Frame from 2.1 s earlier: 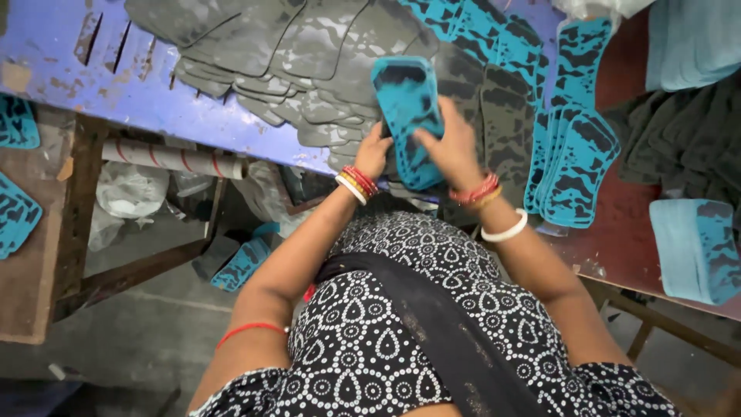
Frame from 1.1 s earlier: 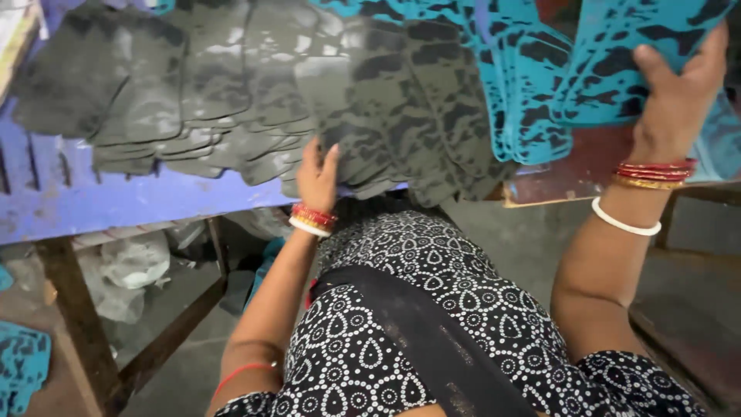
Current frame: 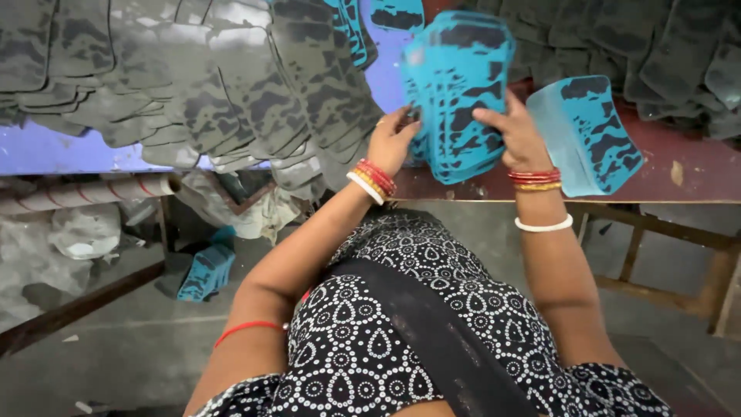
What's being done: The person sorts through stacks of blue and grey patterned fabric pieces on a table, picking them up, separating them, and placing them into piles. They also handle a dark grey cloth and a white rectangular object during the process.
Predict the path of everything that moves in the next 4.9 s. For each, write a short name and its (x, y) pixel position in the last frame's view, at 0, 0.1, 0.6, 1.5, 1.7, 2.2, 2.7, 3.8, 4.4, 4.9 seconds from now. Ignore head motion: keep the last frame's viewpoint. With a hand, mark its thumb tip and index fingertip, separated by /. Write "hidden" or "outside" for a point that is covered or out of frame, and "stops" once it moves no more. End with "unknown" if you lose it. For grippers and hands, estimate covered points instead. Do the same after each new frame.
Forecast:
stack of blue patterned fabric pieces: (461, 98) (487, 86) (477, 142) (501, 159) (489, 167) (494, 164) (549, 165) (608, 133) stops
single blue patterned fabric piece: (397, 9) (397, 9) (397, 9) (397, 9) (397, 9) (397, 9) (397, 9) (397, 9) outside (411, 7)
left hand: (414, 125)/(411, 113) (397, 124)/(395, 108) (452, 165)/(445, 109) (483, 161)/(501, 95) (468, 157)/(490, 115) (465, 151)/(481, 131) (547, 135)/(582, 83) (411, 144)/(413, 129) (310, 183)/(308, 170) (256, 166)/(258, 155)
right hand: (477, 116)/(477, 88) (506, 113)/(509, 77) (509, 176)/(513, 129) (523, 187)/(574, 153) (524, 192)/(549, 160) (533, 197)/(551, 171) (578, 209)/(607, 186) (684, 112)/(729, 107) (409, 9)/(426, 6) (432, 40)/(449, 24)

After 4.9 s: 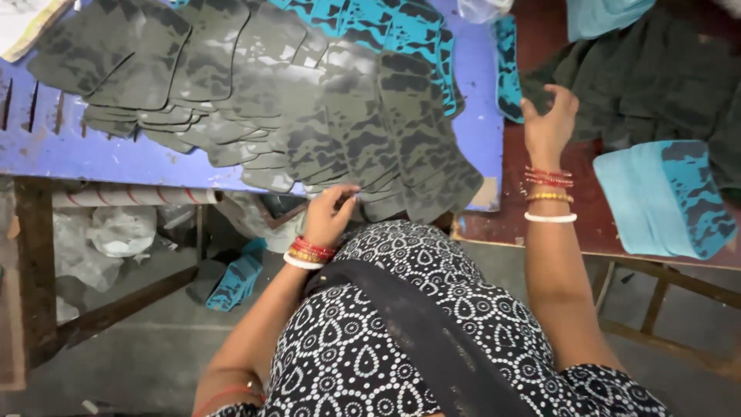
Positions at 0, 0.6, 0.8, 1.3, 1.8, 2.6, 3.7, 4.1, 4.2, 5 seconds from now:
small bunch of grey camouflage fabric pieces: hidden hidden (328, 130) (299, 143) (289, 152) (245, 161) (271, 153) (305, 146) (310, 144) (279, 146)
left hand: (353, 199)/(354, 189) (348, 179)/(353, 166) (334, 171)/(339, 160) (298, 154)/(302, 144) (288, 161)/(291, 149) (237, 164)/(237, 152) (269, 160)/(273, 145) (301, 158)/(307, 144) (307, 157)/(312, 143) (272, 150)/(268, 138)
right hand: (523, 101)/(543, 89) (426, 141)/(426, 125) (445, 124)/(441, 109) (340, 157)/(352, 138) (397, 122)/(401, 117) (305, 168)/(289, 138) (356, 162)/(360, 149) (351, 155)/(358, 143) (353, 156)/(356, 148) (321, 134)/(339, 126)

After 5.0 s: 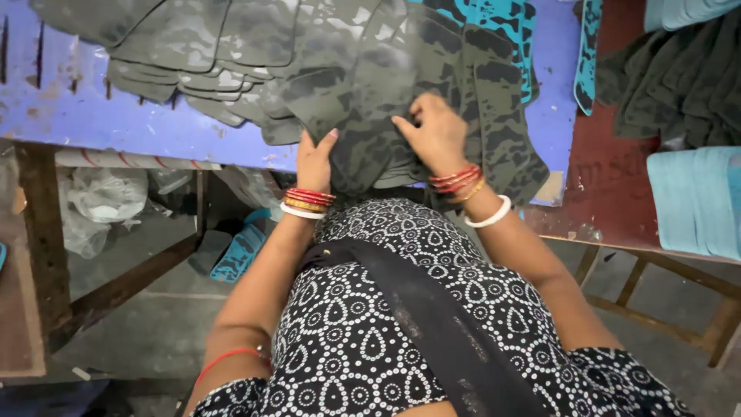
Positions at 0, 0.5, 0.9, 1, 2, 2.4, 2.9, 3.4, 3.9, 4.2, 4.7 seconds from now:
small bunch of grey camouflage fabric pieces: (342, 127) (363, 127) (401, 110) (401, 110) (402, 113) (401, 113) (370, 111) (347, 123) (337, 122) (339, 121) (346, 119)
thick bunch of grey camouflage fabric pieces: (505, 125) (504, 124) (499, 116) (498, 115) (483, 91) (466, 77) (529, 103) (428, 70) (433, 73) (426, 66) (425, 90)
left hand: (335, 132)/(327, 117) (355, 133)/(352, 114) (396, 119)/(399, 102) (396, 119)/(398, 103) (398, 119)/(398, 104) (398, 121)/(399, 105) (364, 121)/(362, 101) (342, 128)/(337, 107) stops
right hand: (396, 119)/(417, 111) (507, 131)/(523, 113) (504, 134)/(526, 121) (505, 134)/(520, 126) (480, 109)/(509, 90) (466, 120)/(496, 83) (516, 112)/(525, 92) (432, 87)/(457, 70) (440, 84)/(461, 65) (426, 85)/(449, 76) (437, 102)/(455, 87)

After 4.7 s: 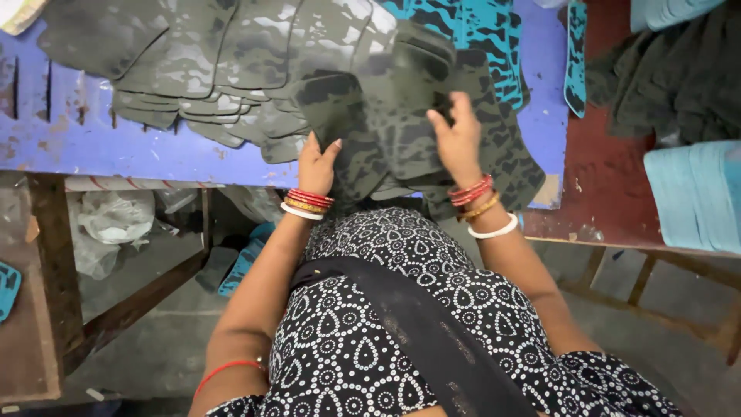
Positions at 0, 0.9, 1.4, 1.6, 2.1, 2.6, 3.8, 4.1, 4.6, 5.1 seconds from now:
small bunch of grey camouflage fabric pieces: (343, 134) (341, 138) (341, 138) (341, 136) (342, 138) (343, 141) (368, 142) (381, 148) stops
thick bunch of grey camouflage fabric pieces: (417, 104) (509, 116) (483, 112) (474, 109) (485, 132) (476, 142) (507, 124) (500, 126) stops
left hand: (339, 142)/(333, 121) (339, 139)/(334, 122) (338, 138)/(333, 123) (339, 139)/(332, 122) (339, 140)/(332, 123) (339, 141)/(332, 124) (359, 147)/(358, 130) (372, 157)/(373, 139) (375, 161)/(374, 141) (377, 165)/(375, 142)
right hand: (430, 114)/(448, 99) (526, 118)/(530, 104) (487, 122)/(511, 104) (482, 129)/(503, 113) (512, 130)/(525, 105) (479, 158)/(501, 134) (507, 148)/(512, 122) (502, 145)/(506, 119) stops

